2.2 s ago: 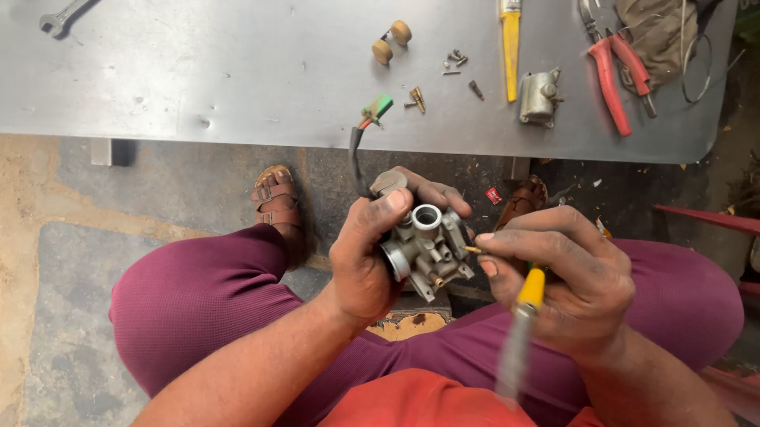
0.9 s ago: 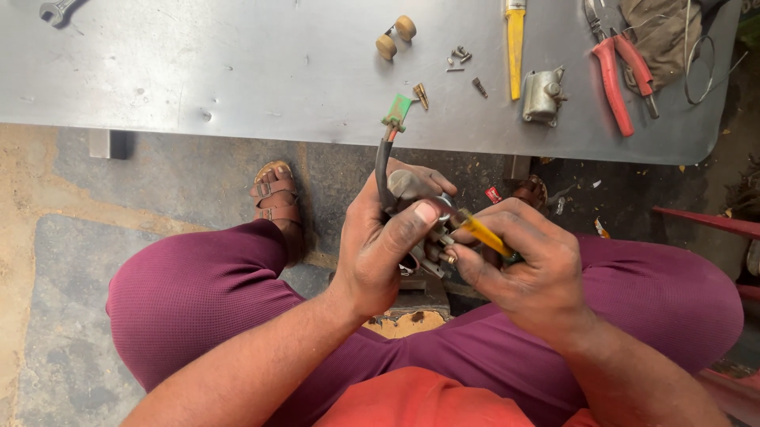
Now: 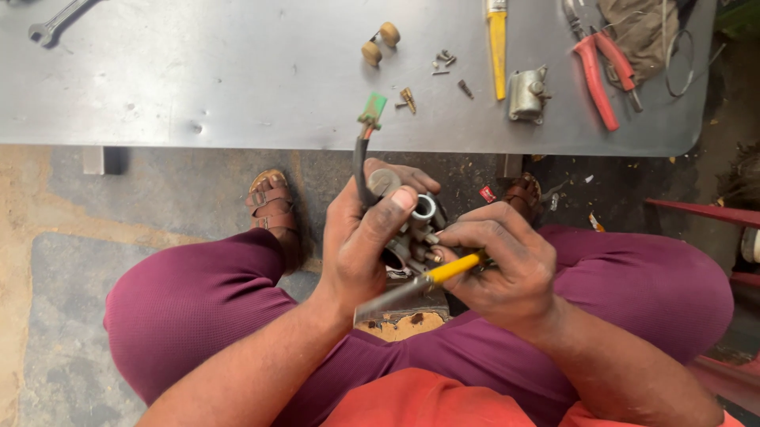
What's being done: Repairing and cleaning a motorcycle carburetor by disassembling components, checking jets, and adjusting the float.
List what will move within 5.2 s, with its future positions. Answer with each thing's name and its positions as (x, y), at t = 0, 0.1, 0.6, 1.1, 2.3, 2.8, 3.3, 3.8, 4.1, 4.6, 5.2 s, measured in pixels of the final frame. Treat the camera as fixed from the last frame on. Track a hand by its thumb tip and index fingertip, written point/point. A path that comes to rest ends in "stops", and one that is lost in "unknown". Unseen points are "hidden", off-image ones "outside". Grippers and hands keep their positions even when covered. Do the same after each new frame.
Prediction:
carburetor body with cable and green plug: (411, 232) (410, 234) (406, 233) (421, 241) (424, 249) (417, 245) (425, 248) (421, 243) (404, 235) (387, 227) (265, 194)
screwdriver with yellow shaft and green handle: (461, 266) (461, 274) (461, 250) (467, 254) (473, 286) (461, 282) (464, 279) (469, 276) (466, 268) (469, 289) (430, 241)
left hand: (398, 198)/(412, 196) (395, 198)/(409, 199) (389, 198)/(402, 203) (410, 216)/(418, 200) (413, 209)/(428, 208) (407, 203)/(418, 205) (418, 212)/(425, 206) (414, 199)/(417, 201) (383, 184)/(405, 191) (363, 182)/(396, 184) (193, 162)/(259, 146)
right hand: (433, 246)/(448, 232) (434, 244)/(448, 236) (429, 256)/(438, 233) (442, 255)/(450, 246) (431, 268)/(455, 258) (436, 266)/(446, 250) (432, 266)/(449, 257) (429, 263)/(448, 251) (441, 255)/(457, 229) (412, 252)/(425, 228) (441, 260)/(420, 218)

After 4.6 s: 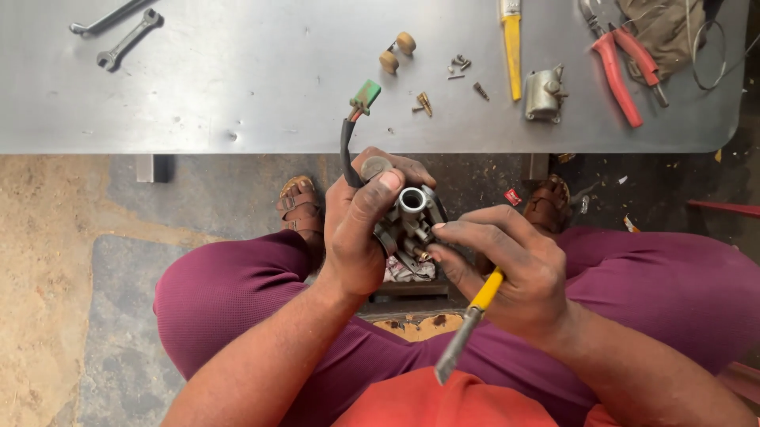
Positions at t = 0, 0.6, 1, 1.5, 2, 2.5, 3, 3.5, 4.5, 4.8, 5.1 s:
carburetor body with cable and green plug: (407, 223) (293, 190) (301, 195) (307, 195) (315, 198) (328, 194) (340, 191) (353, 195) (343, 194) (351, 195) (354, 198)
screwdriver with yellow shaft and green handle: (490, 286) (431, 258) (440, 244) (454, 238) (466, 234) (486, 221) (516, 214) (513, 221) (507, 238) stops
left hand: (384, 179)/(418, 183) (231, 160)/(290, 147) (245, 169)/(291, 142) (261, 175)/(295, 145) (272, 179)/(297, 150) (295, 165)/(314, 160) (308, 161)/(327, 149) (327, 164)/(342, 157) (309, 169)/(334, 155) (321, 169)/(336, 150) (327, 174)/(338, 153)
right hand: (434, 249)/(445, 225) (465, 258)/(443, 216) (458, 252)/(449, 208) (463, 252)/(452, 211) (462, 254)/(454, 209) (475, 247)/(474, 214) (477, 241)/(485, 220) (473, 248)/(477, 222) (461, 256)/(446, 234) stops

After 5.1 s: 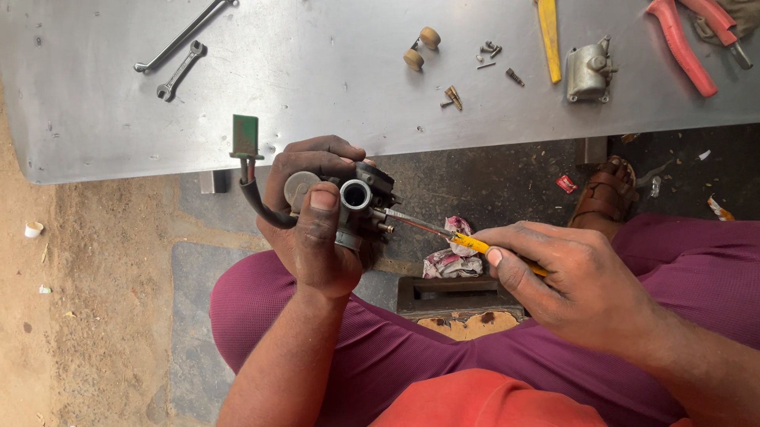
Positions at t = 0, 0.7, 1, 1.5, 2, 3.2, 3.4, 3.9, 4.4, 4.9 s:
carburetor body with cable and green plug: (359, 210) (358, 209) (353, 202) (358, 203) (368, 208) (233, 187) (248, 196) (328, 184) (290, 217) (307, 228)
screwdriver with yellow shaft and green handle: (496, 251) (498, 251) (499, 231) (504, 233) (523, 243) (328, 41) stops
red-handled pliers: (680, 17) (680, 17) (680, 17) (680, 17) (680, 17) (680, 17) (685, 2) outside (431, 322) (429, 303)
left hand: (324, 191)/(344, 166) (323, 189)/(345, 165) (316, 179)/(341, 161) (324, 180)/(346, 162) (327, 184)/(361, 173) (113, 164)/(191, 147) (145, 166)/(219, 154) (259, 145)/(320, 136) (220, 195)/(287, 158) (272, 228)/(319, 179)
right hand: (493, 257)/(474, 235) (495, 258)/(474, 230) (499, 244)/(495, 212) (496, 245)/(502, 221) (492, 246)/(492, 226) outside (622, 16)/outside (659, 21)/(671, 20) (520, 386)/(442, 316) (537, 363)/(441, 312)

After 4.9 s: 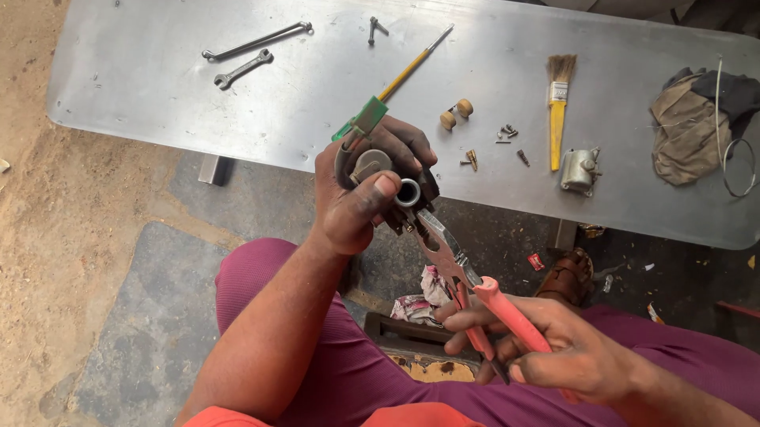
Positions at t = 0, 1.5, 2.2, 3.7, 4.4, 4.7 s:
carburetor body with cable and green plug: (399, 198) (420, 220) (420, 228) (325, 168) (412, 189) (407, 192)
red-handled pliers: (470, 289) (482, 324) (486, 328) (469, 367) (561, 210) (565, 204)
left hand: (388, 183)/(410, 167) (385, 221)/(427, 203) (383, 230)/(428, 212) (283, 180)/(346, 165) (373, 141)/(407, 151) (376, 146)/(407, 167)
right hand: (533, 374)/(452, 320) (545, 412)/(457, 388) (527, 405)/(478, 393) (508, 418)/(489, 402) (549, 259)/(537, 236) (569, 249)/(532, 219)

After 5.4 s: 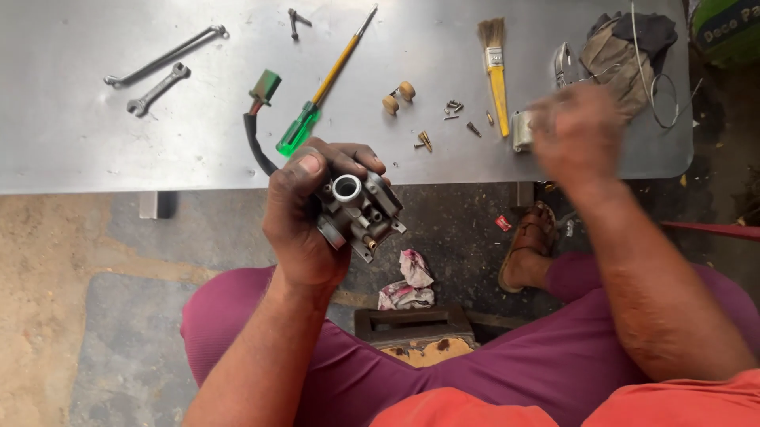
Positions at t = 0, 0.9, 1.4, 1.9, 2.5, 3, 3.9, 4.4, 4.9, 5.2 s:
carburetor body with cable and green plug: (354, 211) (384, 221) (402, 227) (403, 229) (395, 245) (415, 251) (410, 233) (408, 233) (406, 227) (411, 232)
red-handled pliers: (563, 78) (564, 100) stops
small brass jet: (489, 117) (436, 217) (429, 235) hidden hidden hidden (433, 234) (438, 236) (445, 234) hidden
left hand: (308, 164)/(354, 169) (339, 178)/(382, 185) (373, 182)/(409, 196) (390, 181)/(410, 193) (407, 230)/(401, 218) (434, 251)/(417, 220) (383, 200)/(409, 201) (382, 189)/(411, 194) (375, 174)/(412, 193) (390, 184)/(414, 198)
right hand: (538, 113)/(540, 118) (453, 217)/(452, 210) (437, 233)/(443, 229) (433, 238)/(434, 225) (440, 245)/(447, 236) (445, 247)/(445, 241) (434, 238)/(446, 228) (441, 240)/(447, 226) (453, 234)/(459, 221) (441, 239)/(442, 226)

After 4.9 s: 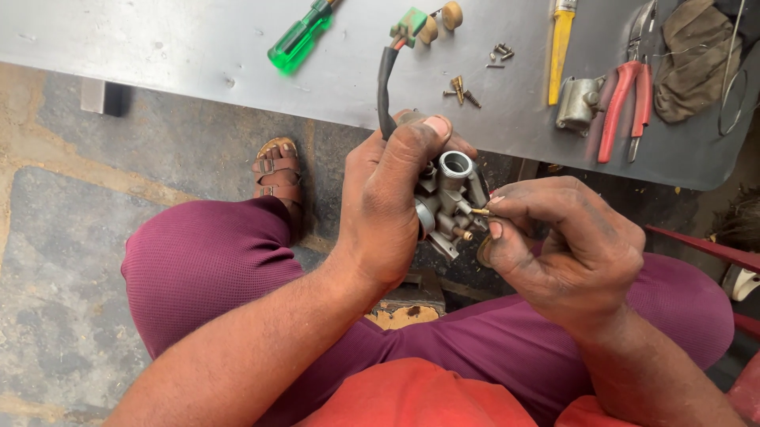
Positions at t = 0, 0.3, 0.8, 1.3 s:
carburetor body with cable and green plug: (446, 198) (450, 205) (477, 244) (453, 206)
left hand: (427, 123)/(459, 157) (443, 139)/(457, 163) (523, 236)/(481, 200) (458, 171)/(455, 179)
right hand: (493, 215)/(506, 201) (476, 218)/(486, 204) (479, 229)/(478, 213) (545, 138)/(548, 132)

